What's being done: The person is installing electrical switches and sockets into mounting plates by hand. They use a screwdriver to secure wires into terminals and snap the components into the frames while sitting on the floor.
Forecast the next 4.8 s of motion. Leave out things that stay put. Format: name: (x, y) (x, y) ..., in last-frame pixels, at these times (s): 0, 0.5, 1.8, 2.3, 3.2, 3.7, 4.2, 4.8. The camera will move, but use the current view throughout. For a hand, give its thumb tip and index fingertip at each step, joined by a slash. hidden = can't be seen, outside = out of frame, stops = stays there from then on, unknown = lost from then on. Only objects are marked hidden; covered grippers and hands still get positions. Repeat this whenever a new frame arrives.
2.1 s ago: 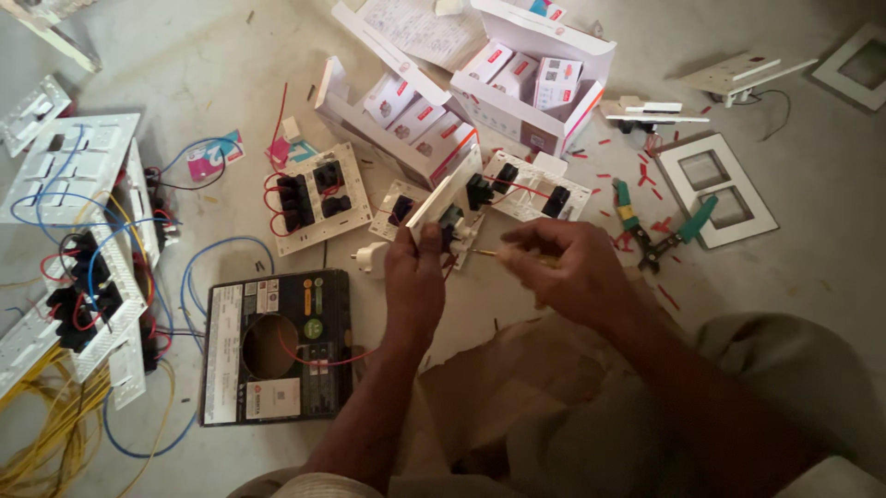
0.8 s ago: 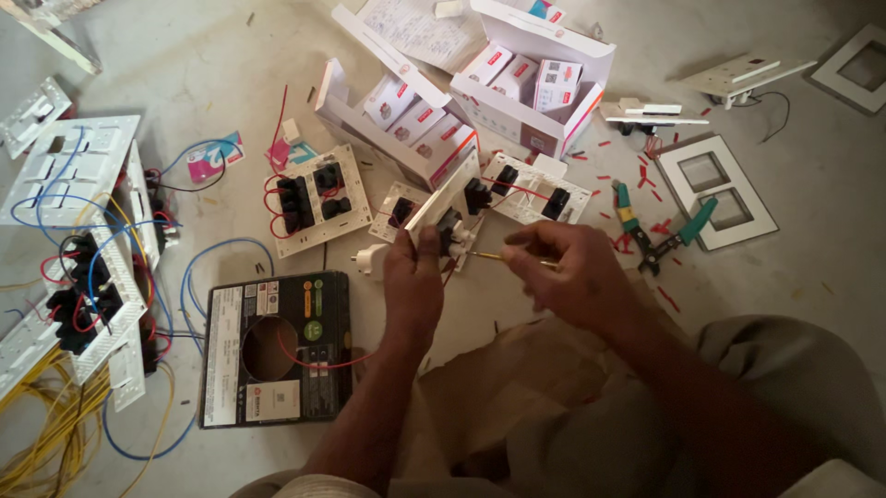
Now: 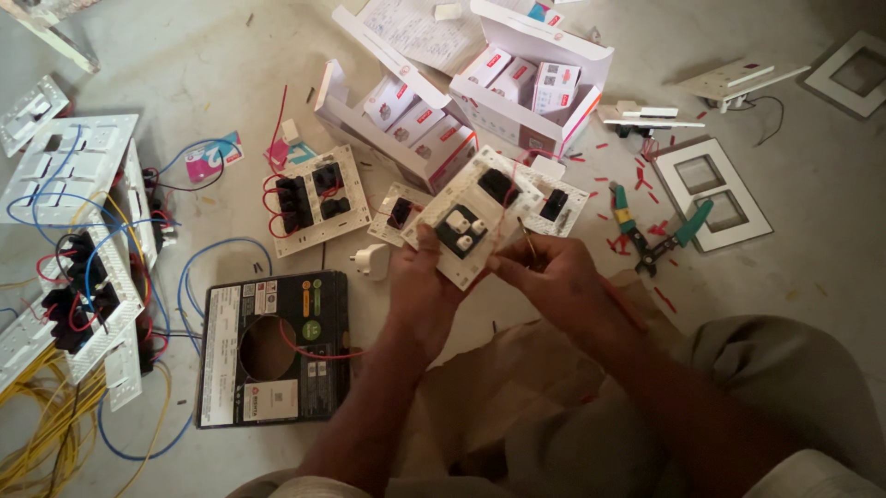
white switch and socket plate: (471, 217) (426, 223) (439, 243) (449, 237) (453, 228) (467, 227) (466, 235) (486, 272)
yellow tester screwdriver: (533, 249) (521, 257) (497, 279) (507, 261) hidden hidden hidden hidden
long red wire: (357, 356) (435, 340) (446, 360) (443, 342) (451, 327) (461, 332) (457, 336) (437, 364)
left hand: (421, 225)/(456, 222) (371, 232)/(396, 224) (371, 256)/(396, 250) (382, 246)/(406, 239) (399, 243)/(411, 227) (421, 242)/(416, 212) (426, 252)/(414, 226) (481, 273)/(488, 291)
right hand: (492, 263)/(494, 264) (490, 280)/(497, 289) (472, 317)/(477, 315) (472, 297)/(476, 287) (479, 289)/(488, 287) (490, 283)/(485, 270) (495, 274)/(497, 269) (488, 296)/(483, 292)

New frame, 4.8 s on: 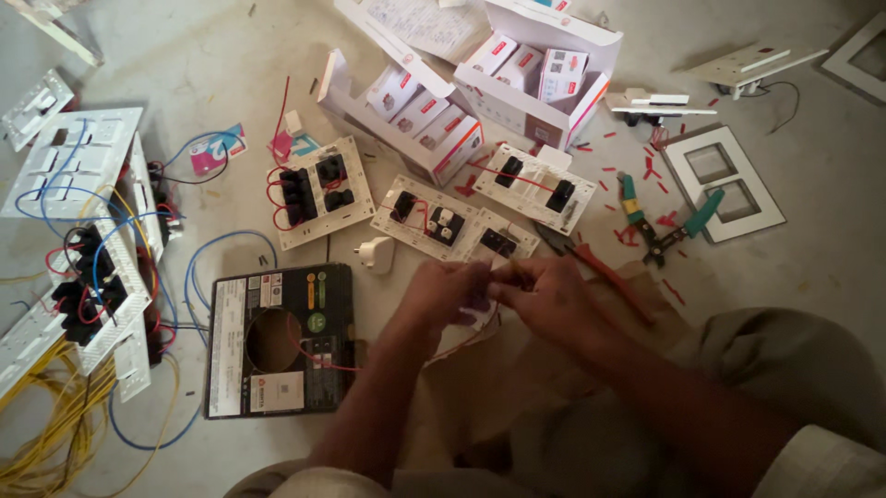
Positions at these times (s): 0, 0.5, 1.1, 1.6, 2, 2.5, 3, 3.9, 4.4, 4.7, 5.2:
white switch and socket plate: (485, 263) (465, 281) (465, 281) (465, 281) (465, 281) (465, 281) (472, 286) (485, 290) stops
yellow tester screwdriver: hidden hidden (502, 283) hidden hidden hidden hidden (508, 268) (515, 258) hidden hidden
long red wire: (436, 356) (358, 376) (362, 381) (349, 386) (344, 386) (345, 379) (344, 376) (352, 358) (376, 348) (381, 351) (387, 346)
left hand: (480, 265)/(487, 283) (466, 260)/(478, 269) (466, 256)/(474, 264) (469, 254)/(479, 262) (481, 260)/(505, 266) (492, 290)/(512, 269) (476, 296)/(506, 290) (480, 272)/(478, 286) (498, 255)/(487, 275) (505, 248)/(490, 277) (511, 244)/(482, 280)
right hand: (487, 288)/(482, 284) (481, 296)/(486, 301) (480, 307)/(488, 310) (480, 314)/(481, 310) (488, 283)/(485, 275) (489, 281)/(489, 266) (501, 280)/(490, 262) (492, 281)/(489, 271) (506, 260)/(509, 260) (508, 252)/(507, 248) (510, 248)/(502, 246)

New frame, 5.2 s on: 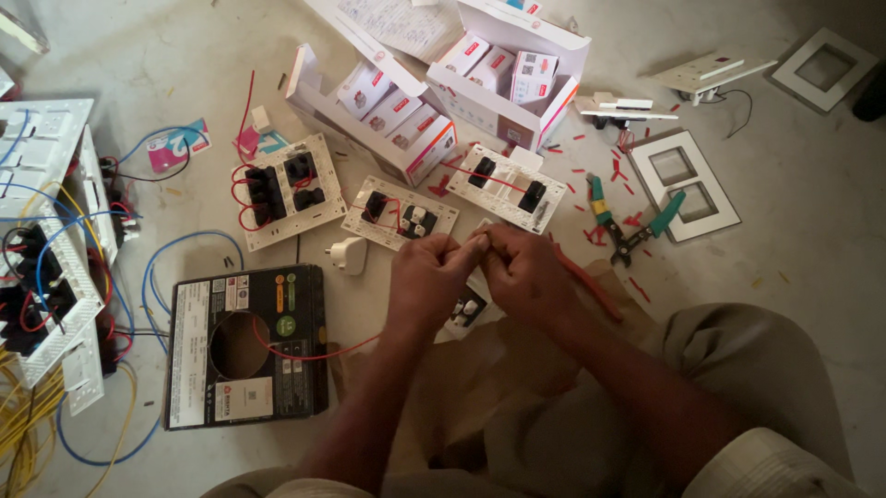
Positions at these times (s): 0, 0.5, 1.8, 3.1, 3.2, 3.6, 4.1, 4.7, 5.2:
white switch and socket plate: (465, 284) (465, 284) (465, 284) (463, 270) (465, 270) (455, 264) stops
yellow tester screwdriver: hidden hidden hidden hidden hidden hidden hidden (547, 245) (565, 206)
long red wire: (357, 344) (334, 359) (341, 337) (354, 334) (355, 332) (348, 322) (363, 328) stops
left hand: (482, 240)/(454, 276) (469, 254)/(469, 270) (458, 238)/(469, 237) (463, 312)/(445, 277) (453, 297)/(447, 275) (439, 283)/(444, 268) (473, 295)/(462, 261) (466, 300)/(454, 265) (469, 290)/(449, 259)
right hand: (481, 244)/(473, 243) (473, 253)/(477, 247) (474, 228)/(468, 216) (506, 223)/(507, 228) (506, 221)/(508, 226) (506, 225)/(510, 231) (527, 202)/(526, 211) (526, 263)/(523, 238) (525, 224)/(533, 220)

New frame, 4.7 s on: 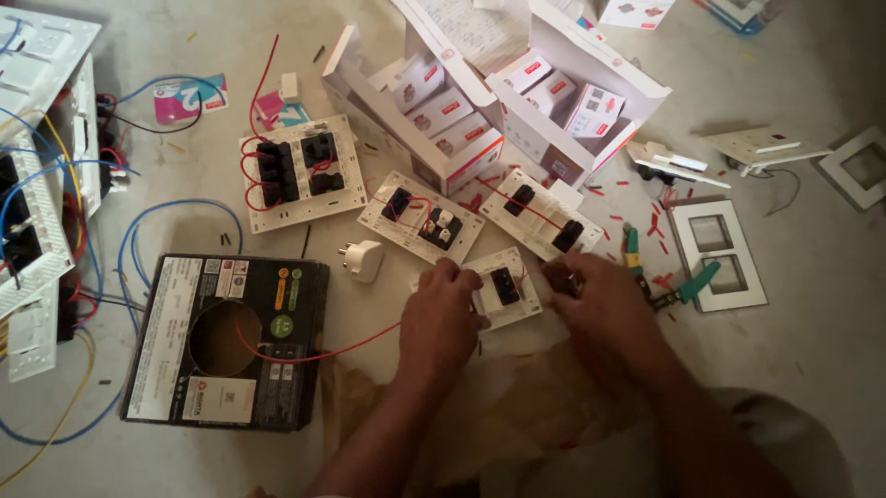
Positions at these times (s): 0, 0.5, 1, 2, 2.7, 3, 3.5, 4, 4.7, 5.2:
yellow tester screwdriver: (573, 284) (606, 251) hidden hidden hidden (574, 258) hidden hidden hidden (583, 340)
long red wire: (367, 339) (367, 335) (370, 340) (370, 346) (374, 347) (375, 347) (373, 343) (372, 334) (369, 338) (378, 319)
left hand: (482, 326)/(476, 287) (487, 316)/(472, 281) (489, 296)/(474, 266) (512, 287)/(504, 284) (517, 285)/(513, 280) (518, 286)/(515, 278) (518, 286)/(524, 285) (504, 293)/(510, 290) (499, 298)/(501, 291) (492, 300)/(503, 296)
right hand: (549, 298)/(548, 270) (562, 261)/(568, 257) (550, 294)/(556, 293) (540, 273)/(537, 276) (541, 293)/(539, 272) (546, 282)/(548, 251) (537, 285)/(539, 284) (534, 292)/(526, 280) (526, 298)/(522, 289) (530, 297)/(541, 307)

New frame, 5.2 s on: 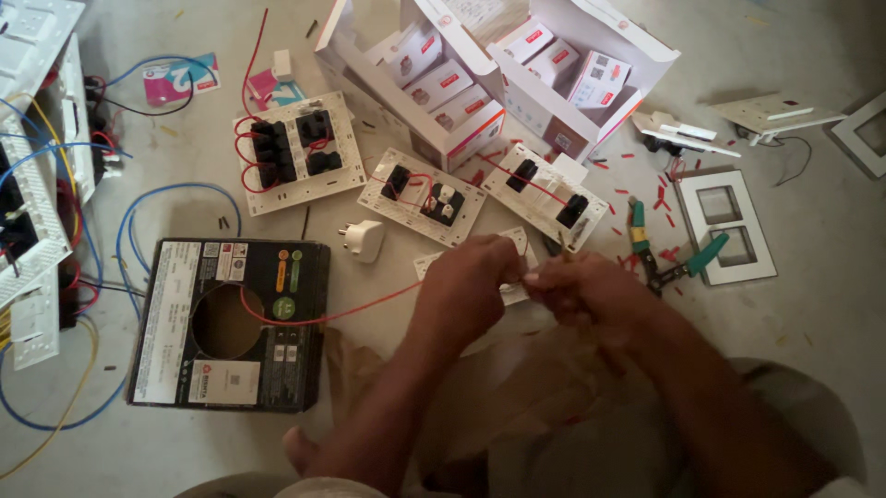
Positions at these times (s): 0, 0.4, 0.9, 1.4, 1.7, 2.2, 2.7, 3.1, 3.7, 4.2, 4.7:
yellow tester screwdriver: (587, 318) (557, 263) (551, 267) (544, 271) (540, 274) (560, 342) (541, 273) (577, 312) (552, 273) hidden hidden
left hand: (495, 279)/(506, 275) (498, 272)/(503, 273) (498, 274)/(505, 271) (497, 270)/(502, 268) (499, 266)/(500, 265) (498, 277)/(505, 281) (498, 262)/(500, 260) (494, 268)/(505, 271) (503, 267)/(509, 265) (505, 262)/(504, 261) (513, 262)/(506, 260)
right hand: (533, 276)/(544, 286) (545, 272)/(535, 247) (527, 280)/(535, 277) (534, 264)/(536, 250) (521, 274)/(523, 262) (532, 270)/(526, 289) (523, 275)/(523, 262) (526, 268)/(543, 280) (523, 263)/(527, 252) (525, 272)/(519, 267) (524, 263)/(523, 261)

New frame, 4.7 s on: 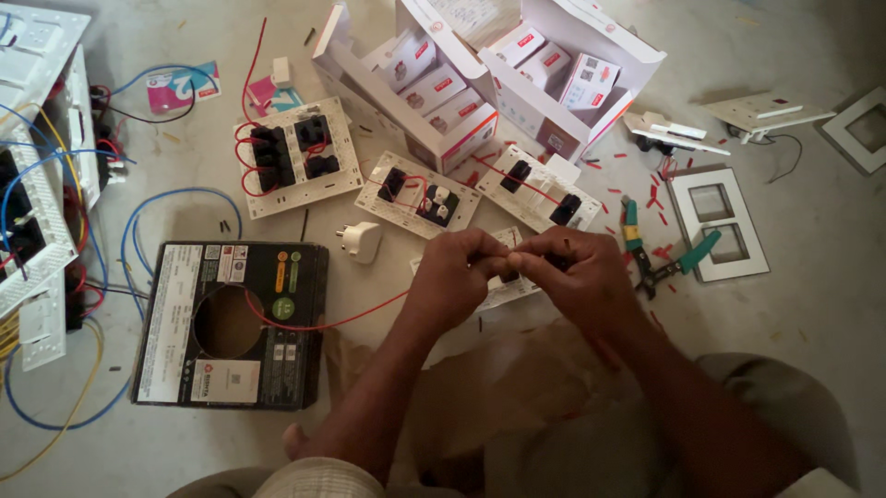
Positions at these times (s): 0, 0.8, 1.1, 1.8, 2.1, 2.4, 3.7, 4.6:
white switch and socket plate: (478, 271) (487, 272) (484, 272) (502, 282) (498, 280) (505, 260) (458, 237) (464, 240)
yellow tester screwdriver: hidden hidden hidden hidden hidden hidden (576, 294) (542, 289)
long red wire: (377, 307) (349, 350) (340, 361) (367, 356) (379, 360) (375, 357) (423, 335) (443, 310)
left hand: (509, 261)/(502, 259) (467, 262)/(440, 291) (466, 260)/(413, 270) (476, 250)/(460, 275) (487, 254)/(439, 270) (477, 234)/(451, 267) (423, 202)/(443, 211) (424, 208)/(449, 214)
right hand: (520, 262)/(518, 260) (500, 288)/(500, 285) (499, 305)/(501, 300) (510, 282)/(505, 283) (514, 269)/(509, 273) (547, 267)/(538, 267) (561, 263)/(545, 221) (562, 276)/(543, 251)

